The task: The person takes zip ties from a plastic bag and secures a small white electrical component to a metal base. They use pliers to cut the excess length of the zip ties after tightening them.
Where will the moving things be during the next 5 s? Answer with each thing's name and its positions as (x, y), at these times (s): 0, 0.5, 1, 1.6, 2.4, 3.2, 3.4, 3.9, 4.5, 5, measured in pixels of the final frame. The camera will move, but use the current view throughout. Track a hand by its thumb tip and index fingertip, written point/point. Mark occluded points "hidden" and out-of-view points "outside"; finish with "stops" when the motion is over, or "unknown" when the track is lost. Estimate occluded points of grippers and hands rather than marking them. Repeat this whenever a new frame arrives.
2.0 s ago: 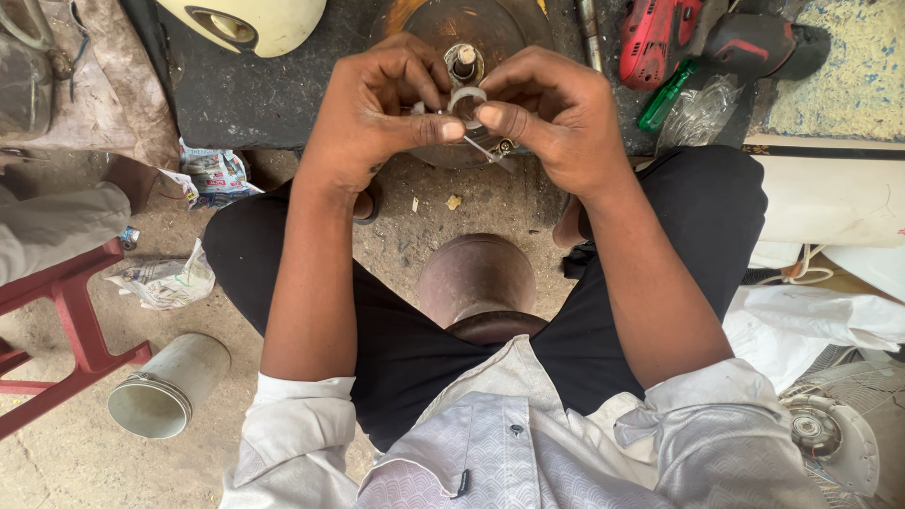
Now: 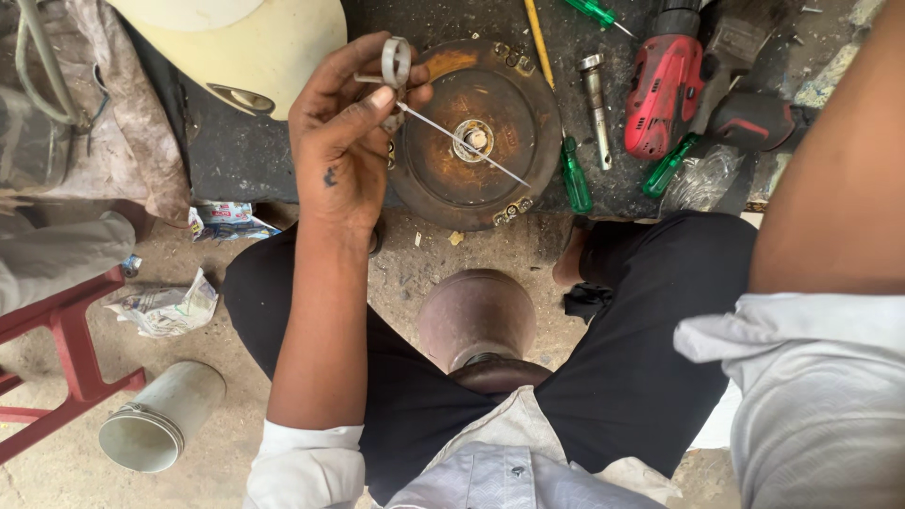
white plastic ring component: (396, 68) (397, 58) (441, 66) (451, 106) (449, 124) (485, 139) (493, 138) (484, 128) (466, 124) (471, 151)
white zip tie: (464, 144) (464, 139) (490, 145) (524, 98) (528, 159) (584, 150) (575, 180) (546, 184) (571, 168) (573, 176)
blue-handled pliers: hidden hidden hidden (497, 232) (504, 218) (540, 206) (545, 202) (539, 203) (536, 206) (533, 209)
left hand: (385, 96)/(381, 38) (388, 86)/(381, 28) (425, 95)/(438, 54) (452, 137)/(451, 95) (463, 143)/(443, 111) (481, 176)/(481, 123) (475, 168)/(481, 102) (478, 171)/(475, 102) (473, 159)/(473, 120) (482, 181)/(475, 137)

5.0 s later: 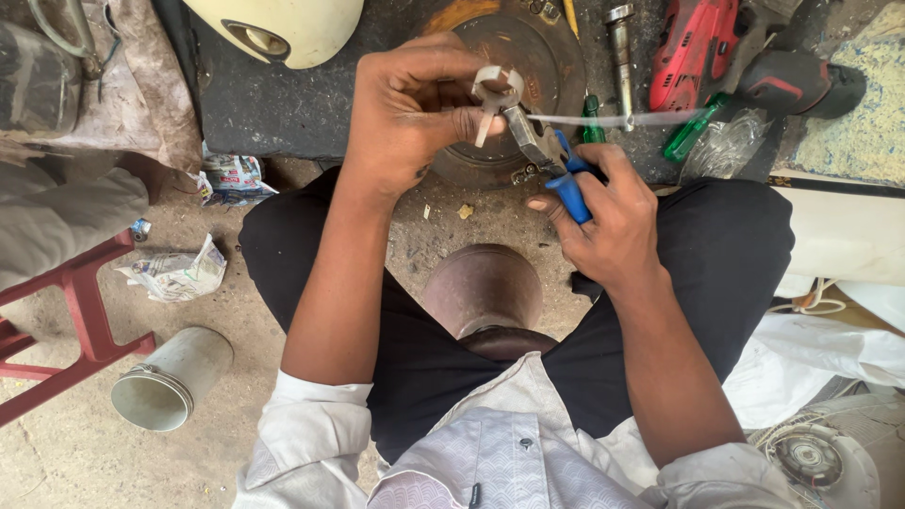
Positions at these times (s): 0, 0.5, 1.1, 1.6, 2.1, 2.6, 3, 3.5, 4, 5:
white plastic ring component: (495, 92) (472, 68) (524, 102) (516, 50) (523, 80) (523, 70) (523, 67) (523, 63) (527, 66) (501, 71)
white zip tie: (605, 120) (584, 98) (617, 56) (606, 142) (590, 140) (605, 106) (594, 52) (635, 59) (624, 61) (586, 67)
blue-handled pliers: (554, 167) (575, 163) (562, 162) (561, 163) (562, 169) (562, 163) (560, 160) (559, 157) (560, 163) (536, 181)
left hand: (506, 126)/(500, 76) (492, 105)/(478, 65) (534, 134)/(511, 88) (505, 102)/(501, 52) (506, 125)/(506, 76) (503, 104)/(506, 73) (498, 103)/(497, 77) (501, 97)/(501, 83) (506, 103)/(505, 92) (477, 104)/(497, 78)
right hand: (530, 202)/(569, 185) (554, 209)/(551, 210) (525, 218)/(526, 190) (530, 203)/(568, 178) (536, 208)/(574, 191) (535, 208)/(567, 186) (532, 206)/(568, 182) (528, 201)/(563, 180) (534, 199)/(561, 194) (548, 229)/(541, 248)

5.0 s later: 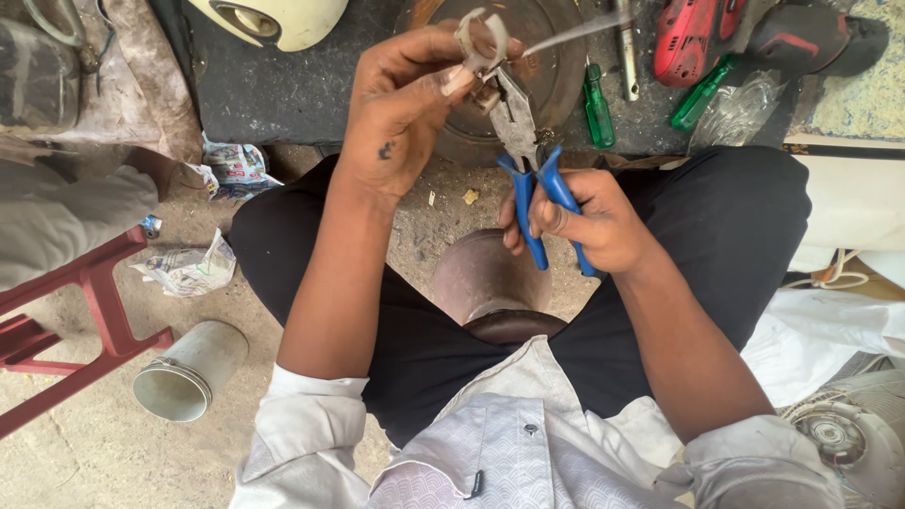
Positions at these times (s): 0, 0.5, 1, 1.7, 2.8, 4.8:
white plastic ring component: (481, 44) (499, 52) (513, 60) (512, 59) (415, 10) (425, 6)
white zip tie: (570, 34) (561, 50) (568, 63) (576, 88) hidden (662, 36)
blue-handled pliers: (529, 163) (526, 158) (527, 150) (525, 151) (682, 49) outside
left hand: (457, 81)/(478, 53) (481, 83)/(483, 33) (501, 94)/(500, 41) (500, 93)/(503, 55) (420, 41)/(404, 9) outside
right hand: (542, 212)/(538, 232) (527, 206)/(505, 213) (526, 199)/(509, 208) (528, 189)/(512, 216) (617, 135)/(647, 109) outside

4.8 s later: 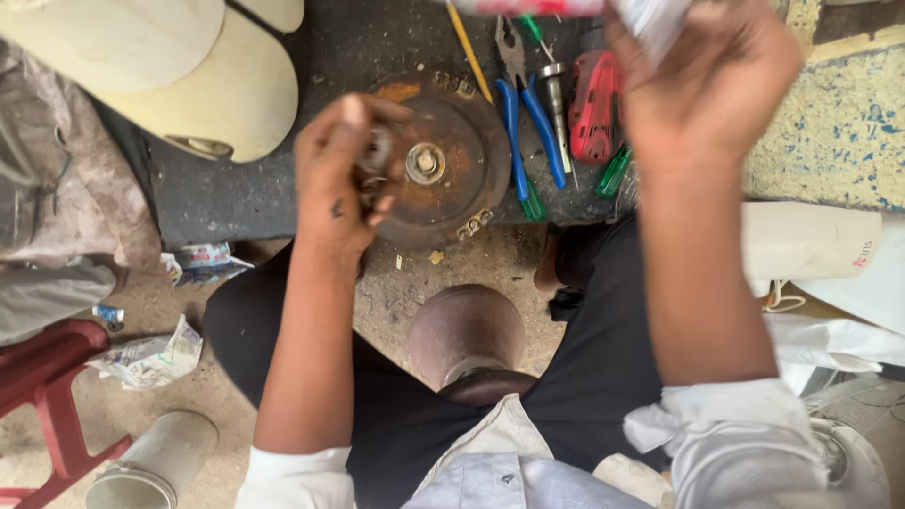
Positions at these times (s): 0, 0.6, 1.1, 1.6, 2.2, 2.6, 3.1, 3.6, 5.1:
white plastic ring component: (375, 150) (395, 189) (400, 188) (405, 186) (420, 203) (421, 203) (417, 214) (406, 219) (422, 213)
plastic bag of zip ties: (636, 17) (448, 151) (490, 141) (503, 140) (497, 142) (498, 150) (493, 152) (490, 154) (504, 156)
left hand: (363, 103)/(403, 122) (415, 140)/(431, 146) (448, 156)/(437, 150) (404, 145)/(406, 142) (444, 161)/(437, 143) (439, 159)/(435, 130) (450, 173)/(440, 157) (433, 174)/(439, 167) (448, 174)/(449, 155)
right hand: (674, 25)/outside (519, 193)/(502, 141) (489, 172)/(492, 117) (499, 155)/(514, 103) (486, 165)/(506, 103) (480, 166)/(502, 107) (479, 173)/(499, 115) (474, 177)/(492, 115) (476, 182)/(490, 124)

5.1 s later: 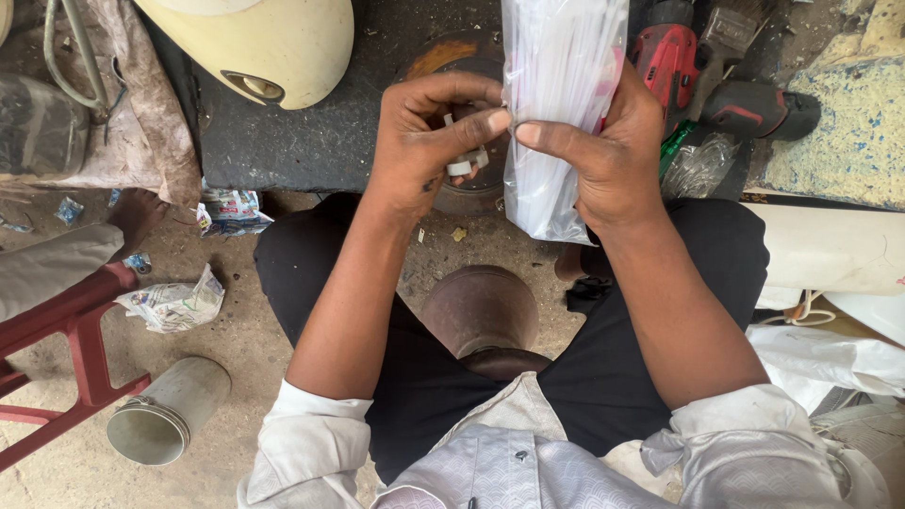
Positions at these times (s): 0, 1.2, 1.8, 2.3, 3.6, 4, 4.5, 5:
white plastic ring component: (467, 160) (472, 163) (476, 164) (452, 132) (420, 79) (430, 37) (446, 63) (468, 64)
plastic bag of zip ties: (560, 106) (557, 110) (552, 111) (593, 111) hidden hidden hidden hidden
white zip tie: hidden hidden hidden (461, 87) (566, 111) (531, 135) (526, 168) (513, 155)
left hand: (500, 120)/(502, 101) (500, 119)/(502, 105) (501, 113)/(501, 108) (438, 79)/(451, 87) (371, 32)/(433, 51) (416, 75)/(419, 8) (415, 70)/(422, 7) (432, 77)/(444, 45)
right hand: (527, 132)/(550, 71) (523, 135)/(553, 71) (520, 135)/(547, 78) (566, 132)/(577, 77) (551, 111)/(550, 92) (519, 130)/(528, 110) (516, 151)/(516, 140) (511, 142)/(515, 136)

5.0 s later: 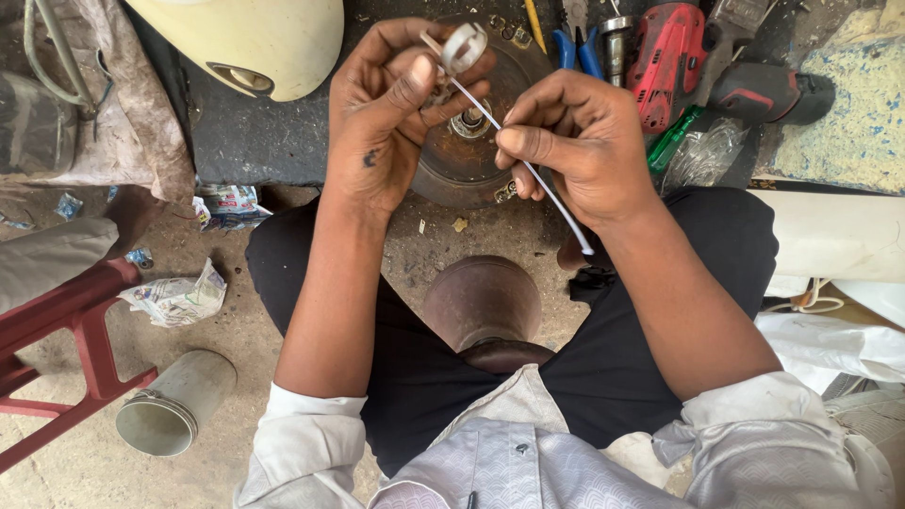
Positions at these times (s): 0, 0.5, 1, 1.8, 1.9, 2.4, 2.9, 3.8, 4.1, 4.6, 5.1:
white plastic ring component: (462, 48) (469, 52) (484, 85) (485, 109) (485, 112) (485, 124) (483, 116) (477, 119) stops
white zip tie: (512, 144) (509, 148) (498, 157) (471, 201) (468, 201) (491, 160) (487, 152) (497, 147) (493, 151) (496, 171) (499, 151)
left hand: (425, 62)/(436, 28) (434, 63)/(438, 75) (451, 88)/(456, 88) (478, 152)/(481, 153) (475, 148)/(478, 152) (472, 84)/(469, 93) (485, 60)/(481, 65) (485, 93)/(474, 91) (483, 94)/(472, 94) (483, 92)/(475, 92) (467, 66)/(462, 68)
right hand: (509, 130)/(513, 124) (500, 138)/(487, 125) (486, 144)/(481, 135) (495, 196)/(485, 189) (487, 197)/(480, 187) (480, 146)/(482, 138) (477, 145)/(477, 128) (477, 143)/(478, 129) (474, 145)/(473, 131) (489, 156)/(477, 146) (490, 137)/(485, 128)

